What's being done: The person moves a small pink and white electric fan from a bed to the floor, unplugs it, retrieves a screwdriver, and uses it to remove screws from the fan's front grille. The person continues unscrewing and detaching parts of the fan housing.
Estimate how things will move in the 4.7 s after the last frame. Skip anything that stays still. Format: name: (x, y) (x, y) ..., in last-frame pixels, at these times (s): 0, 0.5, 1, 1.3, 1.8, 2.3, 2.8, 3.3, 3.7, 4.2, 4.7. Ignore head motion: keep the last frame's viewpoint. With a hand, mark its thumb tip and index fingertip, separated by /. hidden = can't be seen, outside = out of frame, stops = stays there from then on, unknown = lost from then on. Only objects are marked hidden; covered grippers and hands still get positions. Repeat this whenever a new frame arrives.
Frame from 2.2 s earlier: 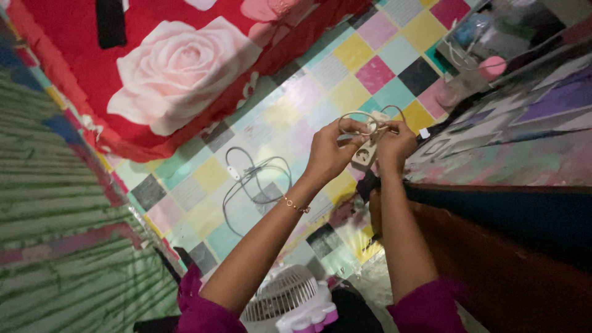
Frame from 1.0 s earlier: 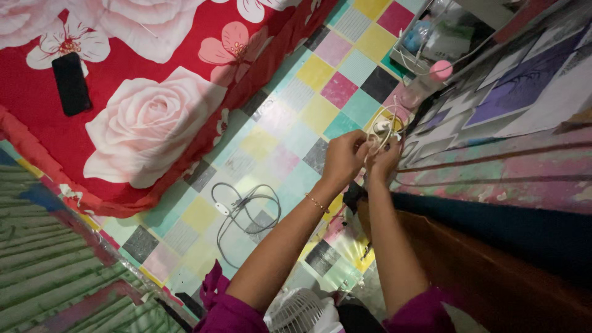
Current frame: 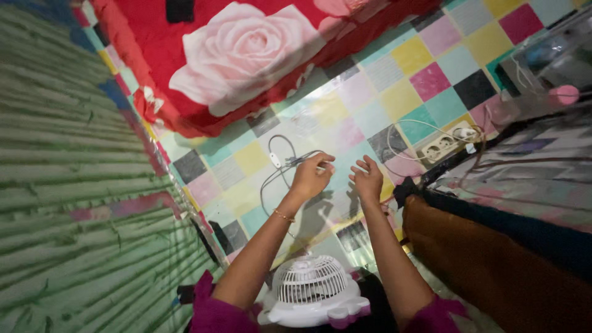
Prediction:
pink and white electric fan: (313, 294) (313, 294) (313, 294) (313, 294) (315, 283) (309, 290) (310, 289) (310, 291) (319, 325) outside hidden
left hand: (332, 168)/(333, 159) (288, 198)/(289, 188) (287, 230)/(286, 220) (292, 242)/(289, 231) (301, 312)/(293, 292) (297, 328)/(290, 310) (296, 318)/(289, 304) (295, 314)/(288, 299) outside outside unknown
right hand: (359, 171)/(365, 157) (319, 165)/(318, 155) (322, 182)/(318, 175) (316, 197)/(315, 191) (329, 284)/(332, 275) (343, 327)/(347, 314) (341, 322)/(342, 309) (343, 321)/(338, 306) outside outside unknown

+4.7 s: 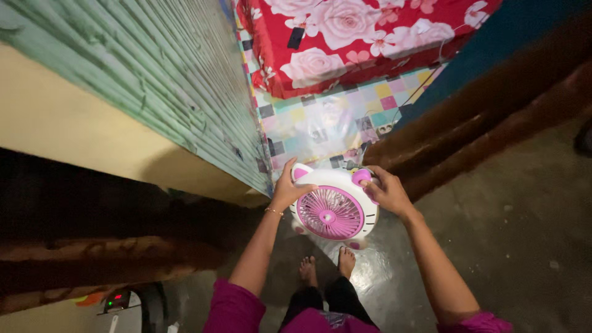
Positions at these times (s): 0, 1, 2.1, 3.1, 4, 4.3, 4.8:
pink and white electric fan: (331, 207) outside outside outside outside outside outside
left hand: (315, 188)/(297, 159) (353, 310)/(337, 303) outside outside outside outside outside
right hand: (361, 184)/(362, 172) (435, 307)/(431, 294) outside outside outside outside outside

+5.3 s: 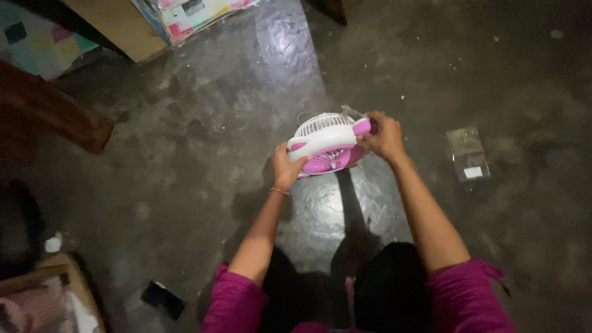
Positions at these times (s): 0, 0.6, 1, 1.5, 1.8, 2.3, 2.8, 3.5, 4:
pink and white electric fan: (327, 145) (321, 146) (318, 144) (317, 147) stops
left hand: (311, 158)/(294, 147) (307, 157)/(291, 146) (305, 153)/(290, 144) (302, 160)/(282, 140) (301, 163)/(276, 139) (301, 161)/(276, 135) (295, 159)/(274, 142) (282, 170)/(258, 152) (177, 197)/(130, 156)
right hand: (360, 136)/(368, 116) (352, 138)/(355, 122) (346, 135)/(352, 114) (337, 144)/(348, 117) (342, 124)/(339, 129) (343, 125)/(341, 129) (335, 130)/(335, 126) (340, 144)/(334, 126) (295, 155)/(273, 33)

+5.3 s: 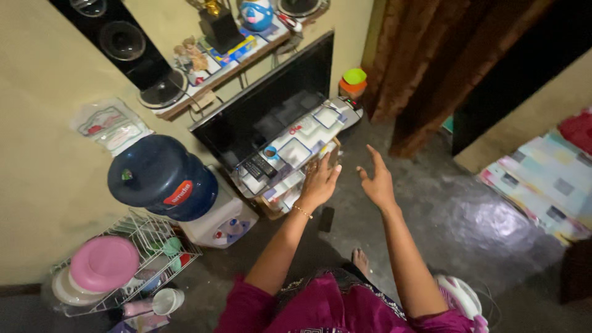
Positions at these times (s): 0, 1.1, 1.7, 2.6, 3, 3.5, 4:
left hand: (339, 168)/(326, 151) (350, 67)/(338, 57) (308, 37)/(300, 26) (296, 23)/(288, 10) (293, 17)/(282, 5) (294, 19)/(283, 11) (294, 19)/(283, 10)
right hand: (359, 169)/(369, 144) (357, 59)/(354, 38) (316, 26)/(312, 12) (290, 19)/(293, 17) (292, 19)/(290, 18) (296, 10)/(297, 3) (294, 11)/(298, 7)

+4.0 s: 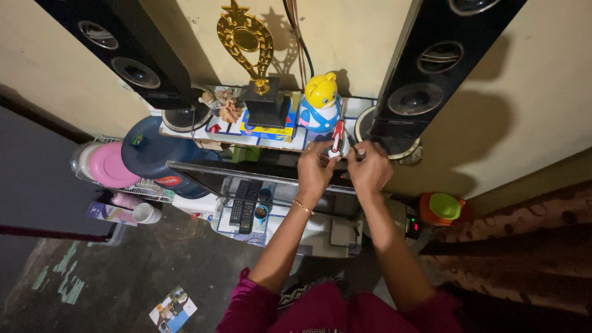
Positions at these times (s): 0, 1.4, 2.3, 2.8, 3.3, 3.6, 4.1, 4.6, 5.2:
small black-handled screwdriver: (353, 146) (313, 185) (138, 320) outside outside outside outside outside outside
left hand: (338, 158)/(332, 142) (290, 194)/(289, 190) outside outside outside outside outside outside outside
right hand: (351, 149)/(357, 148) (315, 188)/(312, 182) (144, 313)/(140, 310) outside outside outside outside outside outside

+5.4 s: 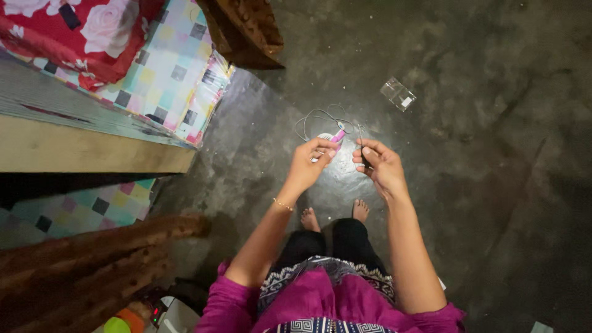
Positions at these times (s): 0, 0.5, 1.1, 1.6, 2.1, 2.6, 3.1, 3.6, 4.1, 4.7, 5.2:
small black-handled screwdriver: (364, 154) (362, 139) (346, 131) (342, 130) (341, 133) (342, 138) (338, 137) (325, 142) (330, 137) (337, 142) (332, 141)
left hand: (334, 152)/(336, 147) (334, 148)/(335, 144) (334, 142)/(334, 139) (329, 143)/(330, 141) (331, 153)/(330, 145) (325, 156)/(324, 144) (342, 157)/(322, 137) (326, 152)/(316, 138) (316, 152)/(312, 141) (315, 147)/(314, 137) (308, 138)/(308, 137)
right hand: (365, 149)/(359, 143) (362, 135)/(356, 133) (348, 135)/(345, 134) (340, 135)/(340, 135) (339, 142)/(336, 132) (339, 147)/(338, 137) (331, 142)/(338, 136) (319, 145)/(320, 139) (331, 141)/(328, 138) (336, 145)/(334, 141) (330, 143)/(331, 141)

